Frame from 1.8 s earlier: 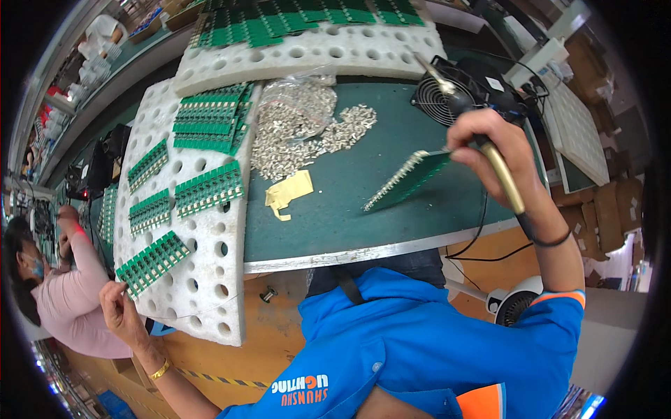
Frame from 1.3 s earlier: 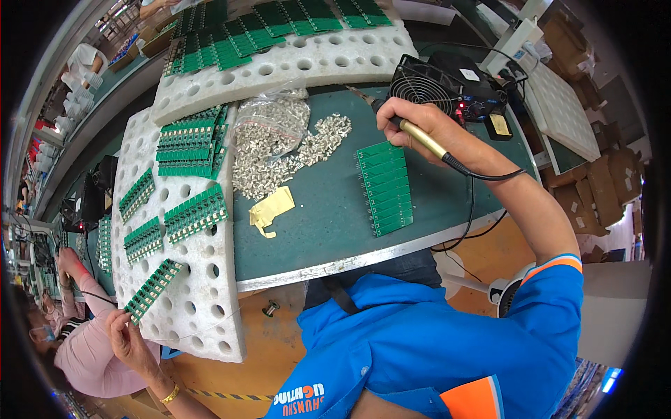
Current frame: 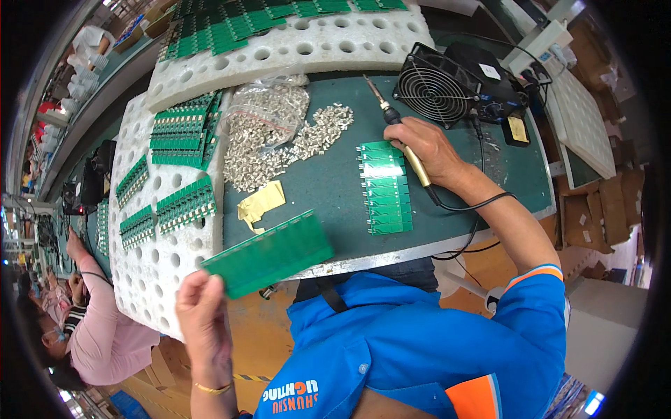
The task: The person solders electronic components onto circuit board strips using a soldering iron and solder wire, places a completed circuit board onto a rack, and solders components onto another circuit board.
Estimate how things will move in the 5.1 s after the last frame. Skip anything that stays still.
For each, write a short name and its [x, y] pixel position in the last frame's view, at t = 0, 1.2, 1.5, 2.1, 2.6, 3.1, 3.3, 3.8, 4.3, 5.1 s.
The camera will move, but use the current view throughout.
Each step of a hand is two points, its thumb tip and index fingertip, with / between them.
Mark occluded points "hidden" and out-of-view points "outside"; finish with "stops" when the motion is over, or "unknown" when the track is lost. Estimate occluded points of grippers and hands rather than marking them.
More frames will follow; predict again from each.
soldering iron with gold handle: [398, 129] [399, 127] [399, 127] [400, 129] [410, 129] [436, 162] [441, 178] [433, 221] [362, 268] [376, 182]
green circuit board strip: [268, 255] [315, 220] [321, 220] [326, 221] [331, 215] [334, 208] stops
thin solder wire: hidden hidden hidden hidden hidden [291, 276] [293, 273] [298, 266] [297, 255] [295, 229]
left hand: [214, 279]/[206, 273] [299, 259]/[296, 261] [306, 263]/[303, 265] [311, 271]/[318, 268] [315, 270]/[325, 265] [318, 264]/[328, 260] [319, 261]/[330, 257] [320, 262]/[332, 258] [346, 298]/[357, 289] [270, 238]/[269, 232]
right hand: [397, 147]/[390, 137] [398, 146]/[393, 138] [397, 146]/[393, 138] [397, 148]/[393, 139] [404, 148]/[401, 138] [420, 178]/[424, 171] [423, 197]/[428, 191] [409, 238]/[417, 234] [344, 298]/[339, 290] [345, 225]/[358, 203]

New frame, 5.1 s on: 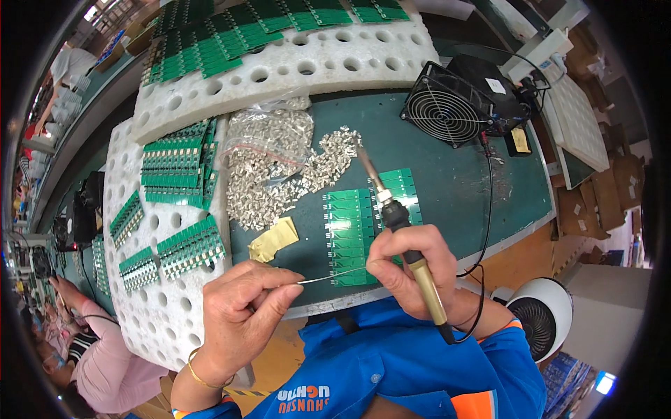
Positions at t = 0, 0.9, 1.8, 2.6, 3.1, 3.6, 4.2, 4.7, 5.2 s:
soldering iron with gold handle: [399, 225] [370, 231] [368, 231] [367, 233] [365, 238] stops
thin solder wire: [320, 279] [302, 202] [304, 203] stops
left hand: [293, 288]/[291, 282] [281, 213]/[280, 206] [283, 213]/[284, 204] [285, 216]/[288, 206] stops
right hand: [370, 269]/[384, 250] [361, 246]/[373, 229] [357, 245]/[368, 231] [353, 254]/[367, 234] [349, 271]/[363, 240] [348, 281]/[360, 243] [352, 269]/[363, 235] [353, 265]/[364, 237] [349, 277]/[362, 240]

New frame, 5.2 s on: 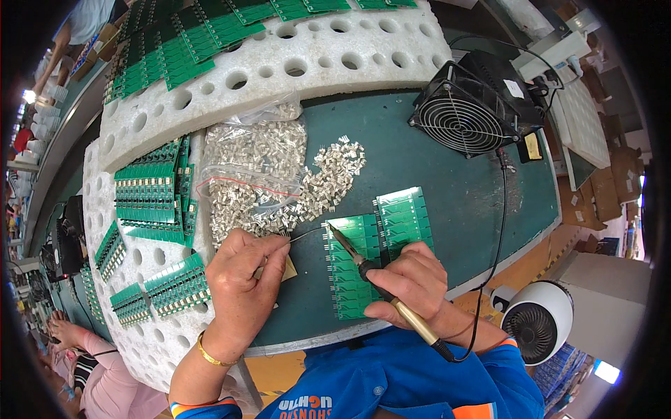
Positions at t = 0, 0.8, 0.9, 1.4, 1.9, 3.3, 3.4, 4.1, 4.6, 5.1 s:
soldering iron with gold handle: [372, 272] [372, 274] [371, 274] [379, 266] [380, 257] [379, 274] [379, 274] [377, 273] [376, 274] [375, 279]
right hand: [357, 315]/[371, 275] [358, 320]/[372, 275] [358, 319]/[371, 275] [367, 303]/[381, 267] [377, 268]/[385, 254] [377, 294]/[383, 273] [377, 293]/[383, 273] [374, 293]/[380, 272] [369, 300]/[379, 275] [367, 307]/[377, 280]

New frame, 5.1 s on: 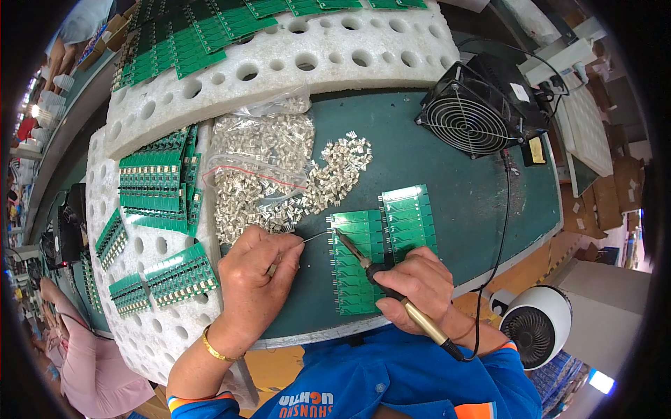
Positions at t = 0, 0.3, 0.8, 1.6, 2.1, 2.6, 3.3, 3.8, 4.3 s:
right hand: [369, 303]/[380, 276] [363, 313]/[378, 278] [362, 319]/[376, 279] [363, 320]/[375, 277] [362, 319]/[374, 279] [359, 318]/[373, 281] [362, 320]/[375, 281] [363, 314]/[373, 282] [369, 312]/[382, 280]

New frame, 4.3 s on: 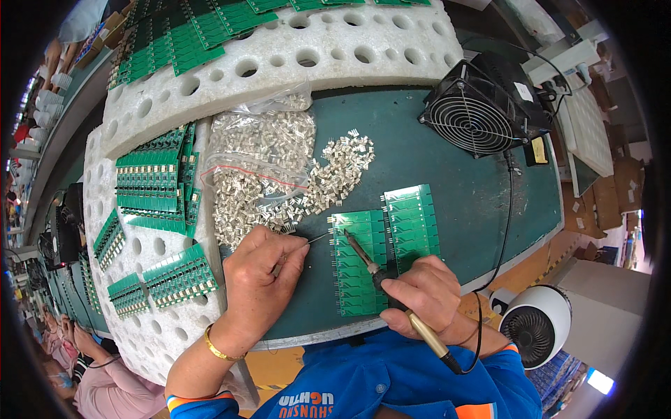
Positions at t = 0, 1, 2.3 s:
right hand: [372, 314]/[384, 282] [385, 291]/[392, 276] [389, 290]/[394, 275]

